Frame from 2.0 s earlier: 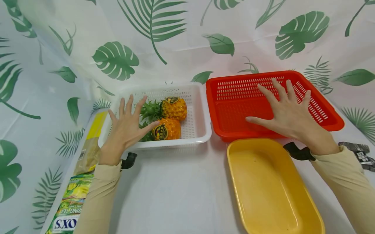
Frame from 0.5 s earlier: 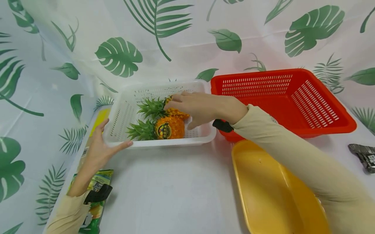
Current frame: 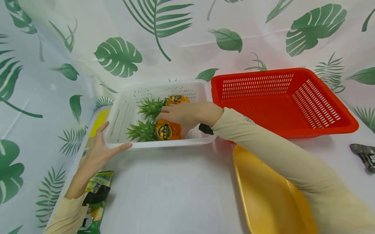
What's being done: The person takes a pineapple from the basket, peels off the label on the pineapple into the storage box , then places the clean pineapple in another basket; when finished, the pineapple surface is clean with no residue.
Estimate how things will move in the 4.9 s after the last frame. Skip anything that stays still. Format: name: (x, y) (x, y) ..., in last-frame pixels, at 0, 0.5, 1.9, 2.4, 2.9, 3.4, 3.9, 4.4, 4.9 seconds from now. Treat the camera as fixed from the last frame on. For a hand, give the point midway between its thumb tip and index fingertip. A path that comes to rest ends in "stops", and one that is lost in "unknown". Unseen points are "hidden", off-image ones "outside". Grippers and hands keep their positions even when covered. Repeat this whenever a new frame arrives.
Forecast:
small pineapple: (162, 131) (161, 131) (162, 131) (162, 130) (165, 127) (168, 117) (183, 126) (204, 171) (208, 182)
right hand: (175, 130) (173, 131) (173, 132) (175, 131) (177, 127) (181, 118) (201, 128) (219, 169) (221, 181)

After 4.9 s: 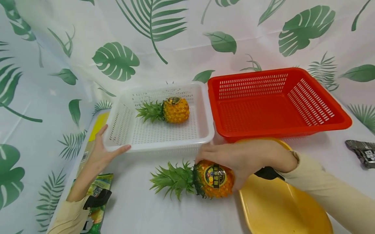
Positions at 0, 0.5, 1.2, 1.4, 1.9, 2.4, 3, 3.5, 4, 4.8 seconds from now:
small pineapple: (204, 179) (202, 178) (201, 177) (200, 178) (200, 177) (201, 178) (202, 177) (201, 168) (200, 165) (201, 171)
round black and gold sticker label: (214, 176) (214, 176) (214, 176) (214, 176) (214, 176) (214, 176) (214, 176) (214, 176) (214, 176) (207, 165)
left hand: (123, 134) (123, 134) (119, 134) (117, 130) (181, 166) (193, 175) (196, 177) (195, 172) (194, 167) (194, 169)
right hand: (218, 179) (215, 177) (214, 175) (214, 175) (214, 176) (214, 175) (216, 175) (221, 161) (208, 161) (205, 169)

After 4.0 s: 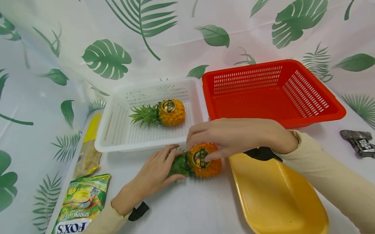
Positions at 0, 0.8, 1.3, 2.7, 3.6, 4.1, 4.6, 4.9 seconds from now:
round black and gold sticker label: (201, 159) (201, 163) (201, 163) (248, 166) (245, 172) (243, 171) stops
right hand: (203, 158) (201, 166) (203, 166) (257, 167) (250, 168) (248, 165) (248, 165) (246, 162)

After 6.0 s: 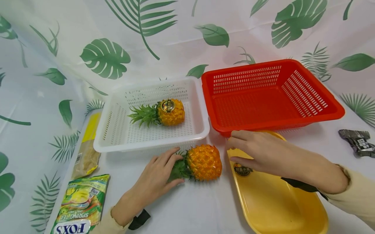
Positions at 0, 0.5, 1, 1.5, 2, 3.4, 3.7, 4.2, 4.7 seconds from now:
small pineapple: (197, 164) (196, 165) (196, 166) (196, 166) (195, 167) (264, 121) (273, 105) (285, 86) (284, 88)
left hand: (190, 169) (189, 170) (189, 170) (189, 171) (189, 172) (194, 162) (220, 155) (233, 128) (233, 117)
right hand: (236, 160) (210, 166) (206, 166) (206, 168) (206, 168) (281, 126) (295, 110) (304, 91) (299, 91)

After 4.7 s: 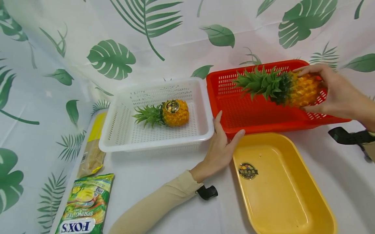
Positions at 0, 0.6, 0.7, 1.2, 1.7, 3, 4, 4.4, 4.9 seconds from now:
small pineapple: (291, 89) (282, 105) (281, 105) (281, 109) (281, 109) (280, 109) (277, 111) stops
right hand: (307, 92) (296, 107) (295, 108) (294, 111) (294, 109) (291, 107) (289, 111) stops

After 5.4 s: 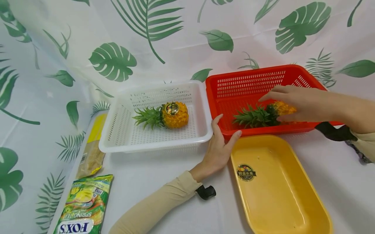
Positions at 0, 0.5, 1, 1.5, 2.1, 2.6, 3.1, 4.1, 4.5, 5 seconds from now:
small pineapple: (168, 115) (168, 115) (168, 115) (168, 115) (168, 115) (168, 115) (168, 114) (167, 115) (166, 113) (158, 107)
left hand: (237, 121) (234, 138) (159, 135) (123, 132) stops
right hand: (274, 114) (257, 117) (232, 117) (209, 109) (185, 103) (180, 110) (180, 112) (180, 115) (177, 111) (174, 107)

